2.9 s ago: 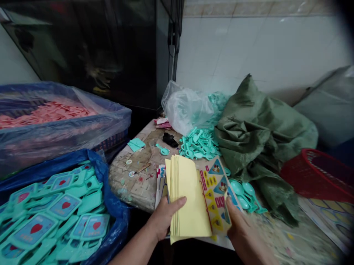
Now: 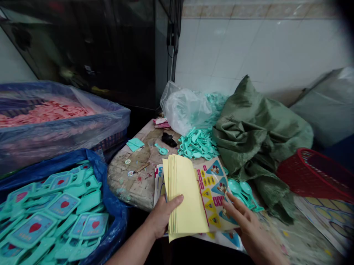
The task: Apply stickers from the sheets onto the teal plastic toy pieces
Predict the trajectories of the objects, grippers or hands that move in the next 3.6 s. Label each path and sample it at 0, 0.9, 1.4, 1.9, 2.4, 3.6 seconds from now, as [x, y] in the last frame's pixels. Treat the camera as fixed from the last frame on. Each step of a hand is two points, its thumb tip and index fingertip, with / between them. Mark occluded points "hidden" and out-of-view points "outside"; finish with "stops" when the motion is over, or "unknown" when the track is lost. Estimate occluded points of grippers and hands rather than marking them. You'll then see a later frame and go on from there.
right hand: [228, 201]/[221, 192] [196, 204]/[198, 191] [232, 205]/[230, 198] [190, 207]/[196, 190] [232, 199]/[233, 190] unknown

